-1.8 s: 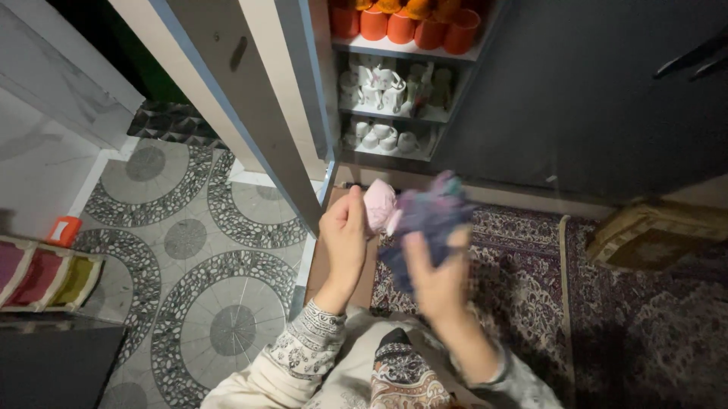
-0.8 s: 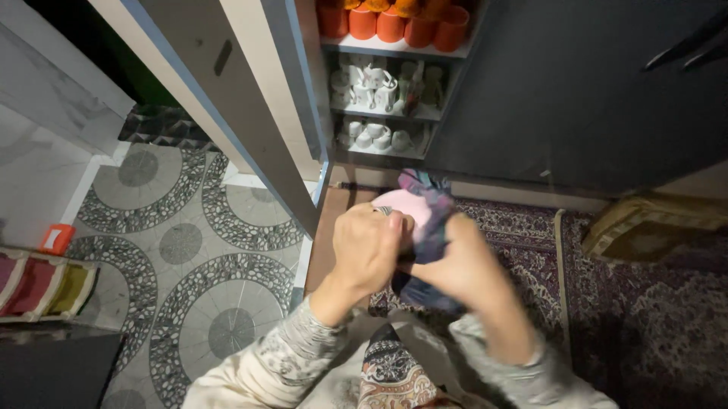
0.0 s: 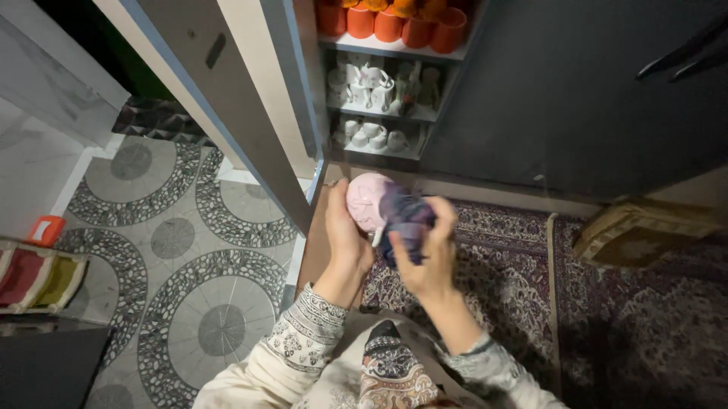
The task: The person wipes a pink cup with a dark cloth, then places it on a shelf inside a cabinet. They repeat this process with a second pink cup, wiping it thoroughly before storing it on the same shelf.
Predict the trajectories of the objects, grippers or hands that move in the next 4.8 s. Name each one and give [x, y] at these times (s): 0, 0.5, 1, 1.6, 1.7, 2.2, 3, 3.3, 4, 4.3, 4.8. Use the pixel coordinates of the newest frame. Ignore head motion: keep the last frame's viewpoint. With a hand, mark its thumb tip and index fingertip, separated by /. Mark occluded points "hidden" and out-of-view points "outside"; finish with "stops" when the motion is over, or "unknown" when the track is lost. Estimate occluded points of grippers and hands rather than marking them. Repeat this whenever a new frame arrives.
pink teacup: [367, 201] [363, 194] [371, 204] [378, 201] [386, 203] [357, 202] [385, 179] [380, 160] [392, 57] outside outside
dark blue and purple cloth: [405, 222] [393, 231] [402, 208] [417, 211] [426, 203] [381, 212] [431, 227] [426, 228] [429, 126] [444, 62] outside
left hand: [338, 182]/[359, 182] [340, 184]/[352, 213] [357, 203]/[371, 220] [375, 204]/[383, 222] [395, 212]/[386, 234] [342, 192]/[363, 211] [374, 181]/[374, 201] [340, 158]/[361, 142] [357, 55]/[381, 41] [360, 34]/[378, 21] [371, 96]/[381, 88]
right hand: [397, 231]/[417, 207] [392, 233]/[405, 211] [398, 198]/[394, 202] [401, 213]/[398, 195] [420, 199]/[404, 192] [399, 203]/[388, 200] [454, 185]/[425, 186] [426, 206]/[439, 188] [418, 90]/[426, 84] [442, 14]/[446, 7] outside

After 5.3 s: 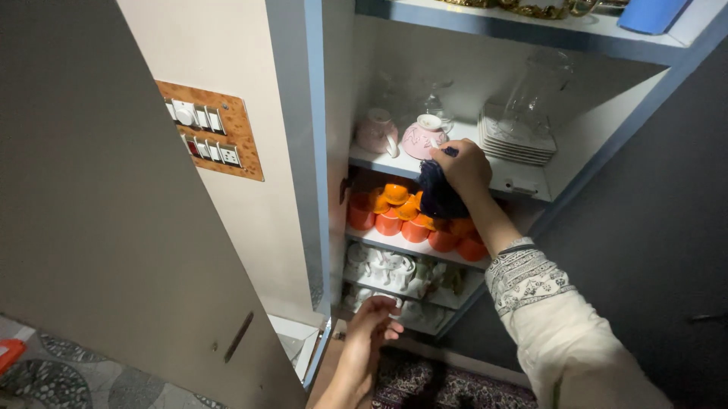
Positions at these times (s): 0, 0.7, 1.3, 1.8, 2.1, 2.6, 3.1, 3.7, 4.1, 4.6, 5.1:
pink teacup: [424, 137] [416, 140] [411, 143] [414, 141] [415, 142] [414, 147] [409, 145] [409, 145] hidden hidden hidden
dark blue and purple cloth: [440, 191] [440, 194] [445, 200] [430, 196] [426, 193] [428, 197] [454, 221] [319, 394] outside outside outside
left hand: [383, 313]/[393, 303] [392, 269]/[393, 262] [388, 161]/[375, 157] [397, 152]/[382, 149] [396, 150]/[384, 152] [393, 153]/[383, 155] [386, 180]/[373, 174] [305, 381]/[301, 358] outside outside outside
right hand: [430, 153]/[441, 151] [422, 157]/[438, 148] [436, 166]/[451, 169] [424, 163]/[434, 161] [432, 161]/[438, 165] [434, 165]/[439, 169] [451, 192]/[463, 179] [326, 379]/[319, 336] outside outside outside

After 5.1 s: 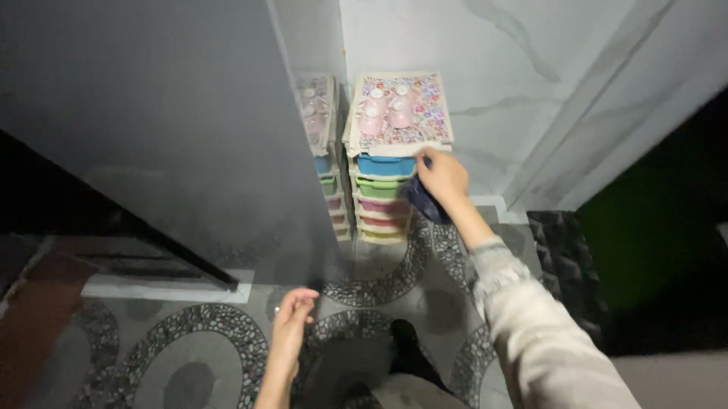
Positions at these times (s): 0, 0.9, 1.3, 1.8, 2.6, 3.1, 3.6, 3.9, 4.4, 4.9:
dark blue and purple cloth: [424, 198] [380, 155] [421, 201] [473, 356] outside outside outside outside outside outside
pink teacup: [370, 122] [377, 122] [409, 164] [447, 290] outside outside outside outside outside outside
left hand: [309, 302]/[316, 299] [306, 293]/[306, 289] [337, 241]/[340, 234] [418, 272]/[435, 285] outside outside outside outside outside outside
right hand: [417, 159]/[421, 158] [366, 136]/[374, 126] [422, 185]/[436, 168] [459, 339]/[481, 319] outside outside outside outside outside outside

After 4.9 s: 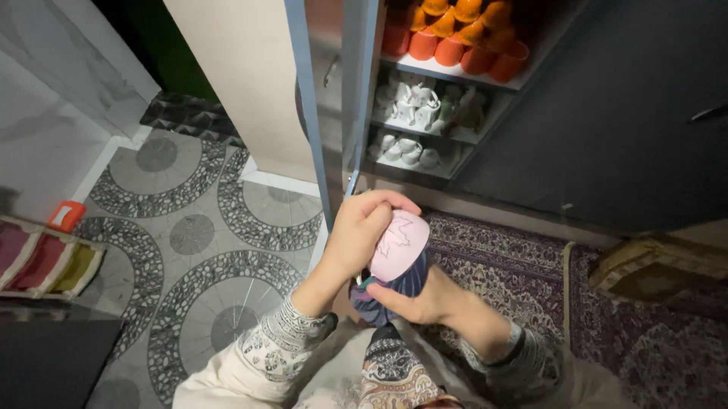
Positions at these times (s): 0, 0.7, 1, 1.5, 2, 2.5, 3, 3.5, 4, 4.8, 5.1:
dark blue and purple cloth: [392, 290] [389, 266] [391, 263] [403, 269] [387, 294] [404, 287] [432, 280] [425, 257] [433, 233] [426, 275] [427, 247]
pink teacup: [397, 243] [392, 231] [394, 234] [396, 243] [388, 250] [389, 256] [401, 278] [405, 238] [425, 249] [412, 241] [406, 239]
left hand: [387, 207]/[411, 212] [387, 199]/[402, 205] [388, 200]/[396, 201] [389, 212]/[408, 218] [388, 206]/[403, 220] [386, 221]/[394, 214] [411, 237]/[405, 250] [391, 222]/[392, 245] [418, 224]/[411, 244] [402, 257]/[400, 259] [415, 238]/[401, 257]
right hand: [374, 293]/[366, 261] [383, 262]/[387, 240] [369, 266]/[388, 229] [373, 272]/[377, 247] [375, 291]/[372, 256] [389, 282]/[381, 260] [420, 265]/[418, 247] [395, 292]/[442, 241] [410, 280]/[450, 221] [402, 276]/[409, 230] [397, 274]/[434, 224]

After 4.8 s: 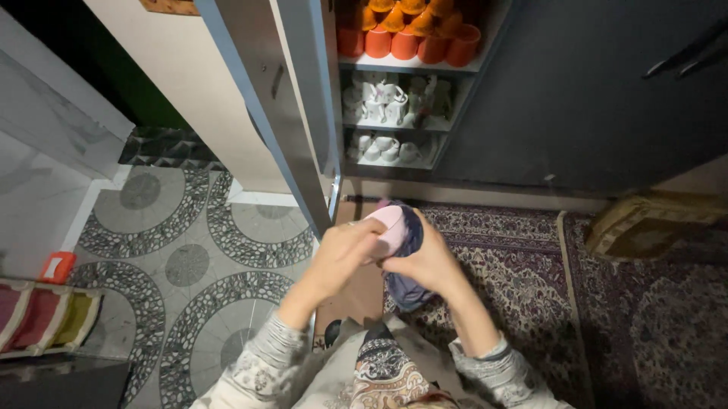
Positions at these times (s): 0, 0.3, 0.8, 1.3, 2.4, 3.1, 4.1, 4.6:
dark blue and purple cloth: [406, 261] [403, 233] [408, 259] [426, 276] [402, 240] [401, 234] [445, 210] [461, 215]
pink teacup: [387, 228] [381, 228] [391, 225] [401, 235] [376, 220] [366, 215] [413, 213] [434, 223]
left hand: [378, 245]/[378, 248] [389, 226]/[379, 246] [409, 243]/[384, 263] [406, 251]/[386, 266] [365, 213]/[363, 238] [350, 209]/[350, 237] [422, 216]/[411, 241] [441, 248]/[441, 231]
right hand: [382, 265]/[385, 219] [377, 263]/[408, 210] [428, 207]/[398, 216] [423, 207]/[415, 207] [412, 231]/[419, 213] [405, 223]/[411, 212] [441, 237]/[453, 216] [466, 232]/[478, 210]

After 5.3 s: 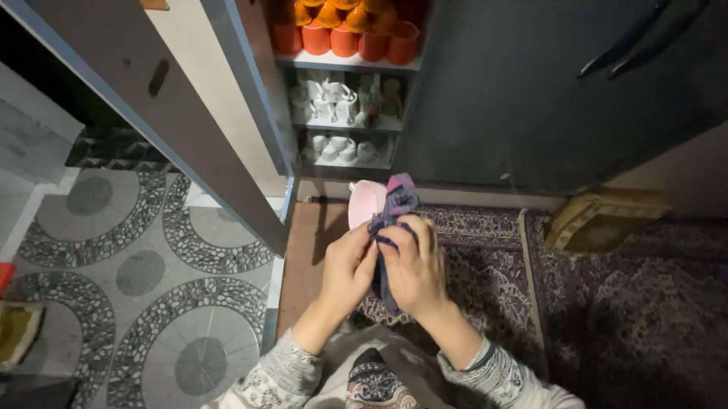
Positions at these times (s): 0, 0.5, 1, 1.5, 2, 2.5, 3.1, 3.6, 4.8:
dark blue and purple cloth: [394, 222] [372, 211] [374, 237] [375, 208] [430, 228] [379, 284] [371, 264] [379, 232] [383, 244]
pink teacup: [366, 206] [347, 196] [344, 200] [347, 214] [365, 225] [342, 265] [350, 213] [341, 209] [381, 215]
left hand: [374, 241]/[378, 218] [356, 229]/[357, 211] [359, 232]/[353, 216] [352, 220]/[356, 204] [341, 223]/[355, 215] [334, 241]/[342, 243] [362, 219]/[357, 194] [327, 180]/[347, 185] [369, 187]/[382, 191]
right hand: [382, 244]/[386, 226] [374, 199]/[367, 176] [382, 192]/[375, 173] [376, 229]/[387, 202] [466, 222]/[476, 193] [374, 240]/[357, 227] [376, 207]/[354, 203] [398, 237]/[422, 214] [368, 256]/[376, 212]

